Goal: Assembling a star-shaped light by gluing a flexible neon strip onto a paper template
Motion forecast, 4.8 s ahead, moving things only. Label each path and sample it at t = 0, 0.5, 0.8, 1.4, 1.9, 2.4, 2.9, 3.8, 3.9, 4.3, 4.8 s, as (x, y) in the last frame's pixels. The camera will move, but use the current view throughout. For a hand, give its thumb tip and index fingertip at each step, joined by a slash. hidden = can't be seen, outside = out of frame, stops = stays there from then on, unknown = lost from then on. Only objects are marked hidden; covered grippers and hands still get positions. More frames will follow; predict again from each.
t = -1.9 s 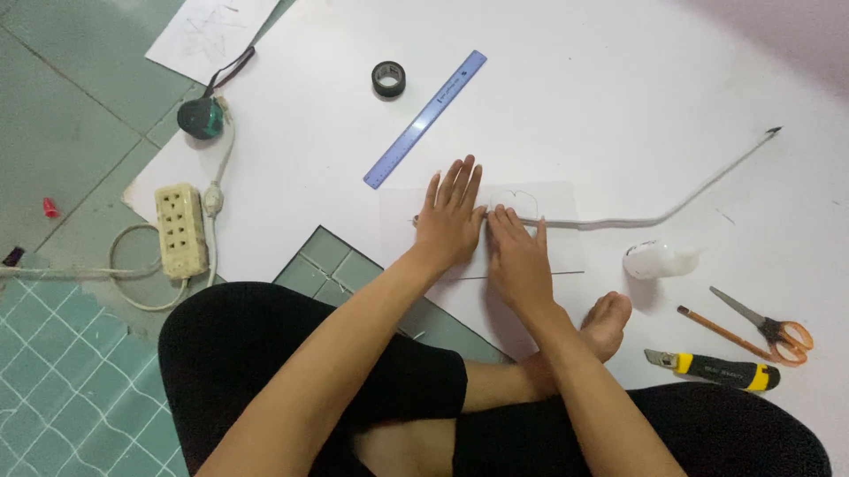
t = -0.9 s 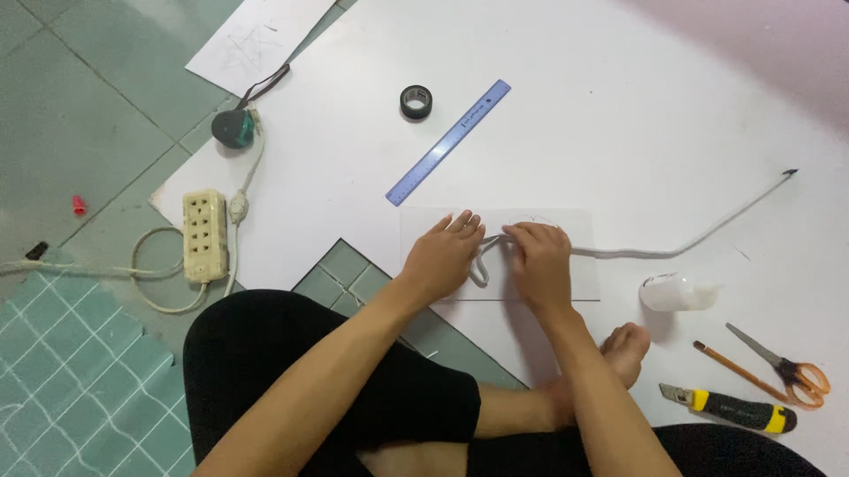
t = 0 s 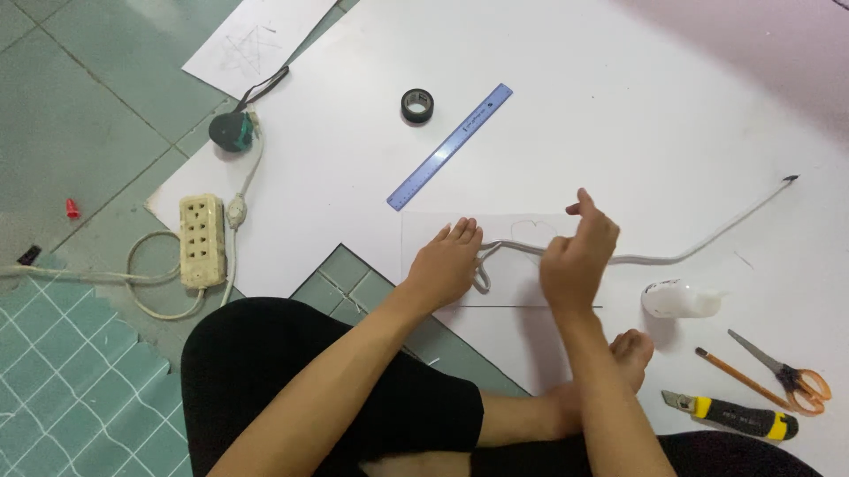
white flexible neon strip: (539, 252) (522, 247) (548, 252) (569, 257) (579, 261) (567, 258) (584, 265) (563, 257) stops
left hand: (476, 261)/(480, 232) (477, 260)/(480, 230) (475, 262)/(482, 232) (476, 263)/(481, 232) (481, 266)/(483, 232) (500, 287)/(501, 247) (526, 255)/(517, 210) (509, 135)/(479, 84) (518, 219)/(500, 174) (519, 165)/(492, 113) (474, 208)/(466, 206)
right hand: (571, 245)/(579, 197) (541, 245)/(521, 234) (566, 252)/(564, 214) (596, 274)/(618, 253) (579, 290)/(630, 250) (534, 270)/(575, 239) (552, 278)/(564, 264) (573, 251)/(573, 241) (569, 252)/(575, 244) (569, 253)/(572, 244) (534, 258)/(542, 247)

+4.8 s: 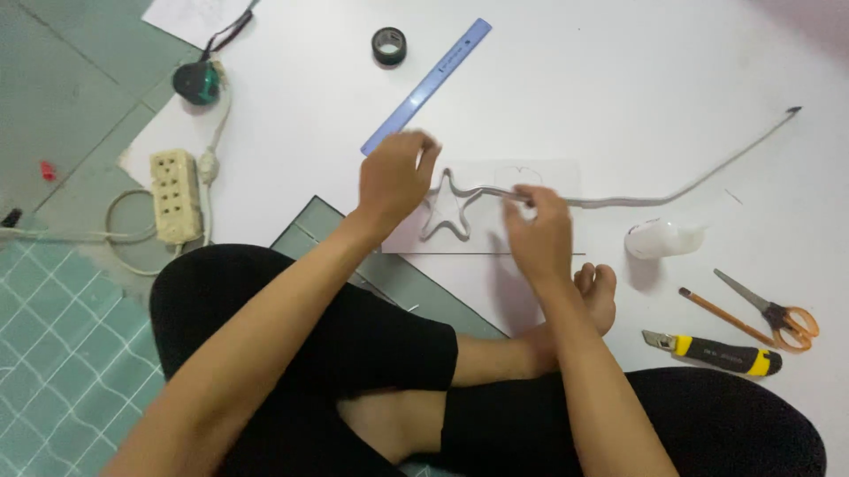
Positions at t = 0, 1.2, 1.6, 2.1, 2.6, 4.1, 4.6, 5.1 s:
left hand: (443, 151)/(436, 151) (430, 238)/(418, 231) (429, 238)/(417, 233) (425, 213)/(425, 211) (422, 216)/(426, 214) (451, 208)/(445, 178) (469, 199)/(469, 191) (472, 192)/(465, 189)
right hand: (505, 200)/(514, 189) (457, 228)/(467, 225) (457, 229)/(468, 225) (456, 229)/(468, 223) (456, 228)/(468, 224) (487, 209)/(493, 190) (474, 208)/(481, 177) (492, 199)/(482, 176)

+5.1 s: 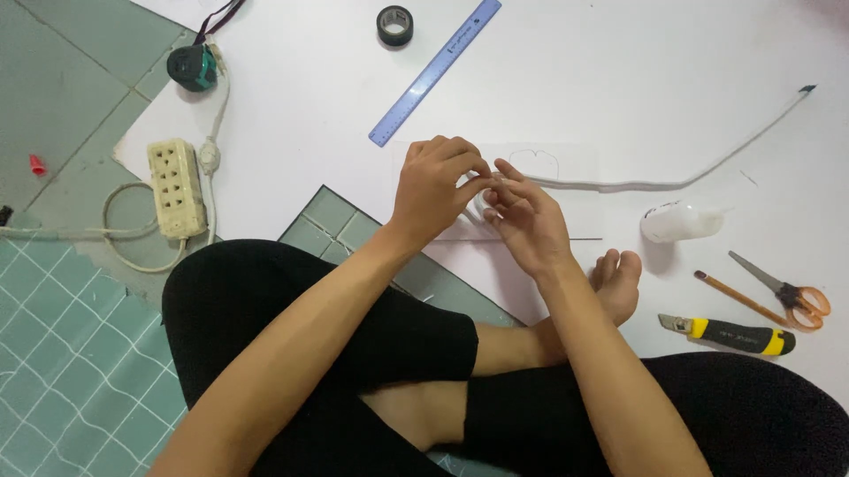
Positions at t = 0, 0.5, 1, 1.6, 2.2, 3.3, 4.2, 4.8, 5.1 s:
left hand: (491, 178)/(485, 175) (494, 193)/(484, 190) (495, 187)/(486, 183) (531, 163)/(550, 158) (545, 196)/(536, 212) (525, 199)/(517, 224) (568, 247)/(550, 246) (547, 261)/(561, 282) (539, 292)/(520, 329)
right hand: (512, 185)/(499, 161) (507, 187)/(500, 166) (513, 179)/(499, 164) (591, 179)/(539, 140) (626, 205)/(566, 156) (601, 210)/(552, 159) (656, 237)/(605, 162) (691, 212)/(569, 168) (709, 232)/(587, 167)

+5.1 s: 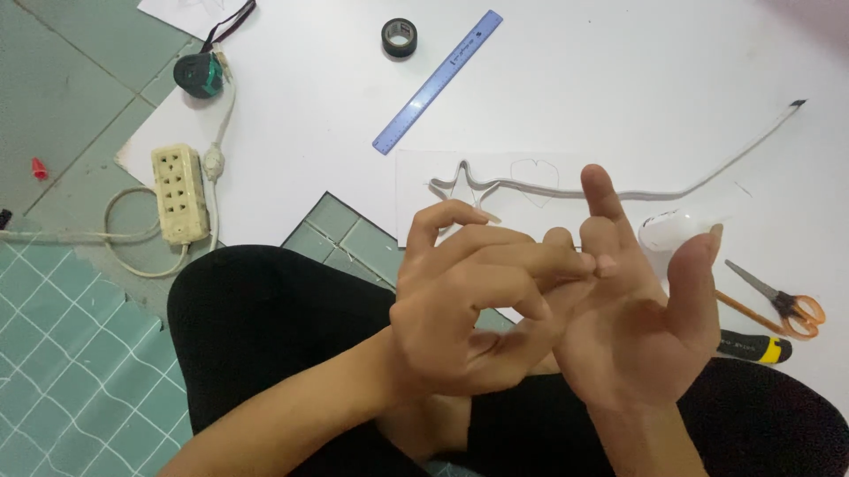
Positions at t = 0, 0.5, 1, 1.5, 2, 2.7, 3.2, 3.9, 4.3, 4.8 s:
white flexible neon strip: (556, 193) (556, 193) (556, 193) (556, 193) (556, 193) (556, 193) (556, 193) (561, 191) (539, 231) (498, 232)
clear rectangular template sheet: (497, 199) (497, 199) (497, 199) (497, 199) (497, 199) (497, 199) (497, 199) (497, 199) (488, 243) (477, 247)
left hand: (545, 295)/(526, 331) (556, 274)/(512, 339) (561, 251)/(523, 303) (584, 277)/(510, 290) (445, 182)/(555, 205) (510, 242)/(572, 229) (513, 211)/(536, 205) (522, 186)/(521, 146) (491, 229)/(503, 181) (452, 222)/(465, 211)
right hand: (708, 236)/(589, 174) (724, 274)/(643, 171) (703, 253)/(623, 169) (714, 225)/(591, 167) (603, 324)/(641, 187) (646, 248)/(617, 245) (612, 205)/(592, 198) (565, 201)/(569, 174) (544, 227)/(541, 204) (505, 235)/(495, 228)

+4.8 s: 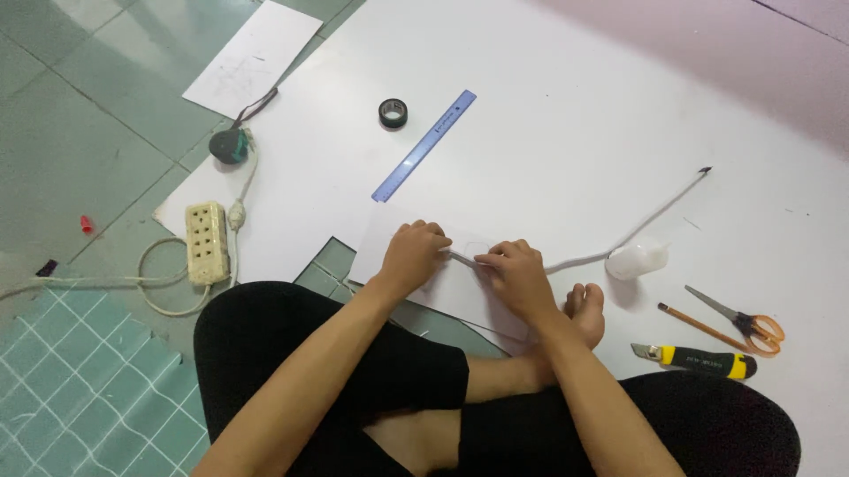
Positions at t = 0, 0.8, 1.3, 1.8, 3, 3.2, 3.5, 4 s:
white flexible neon strip: (480, 265) (509, 204) (508, 204) (520, 209) (511, 266) (511, 266) (508, 258) (517, 189)
left hand: (441, 259)/(452, 249) (443, 247)/(449, 257) (449, 253)/(460, 257) (456, 249)/(459, 251) (462, 243)/(466, 244) (461, 243)/(467, 243) (462, 242)/(465, 242) (458, 244)/(463, 222)
right hand: (486, 268)/(478, 262) (482, 235)/(471, 235) (480, 235)/(473, 229) (481, 235)/(480, 225) (497, 256)/(493, 254) (496, 255)/(491, 251) (499, 251)/(493, 246) (492, 226)/(483, 205)

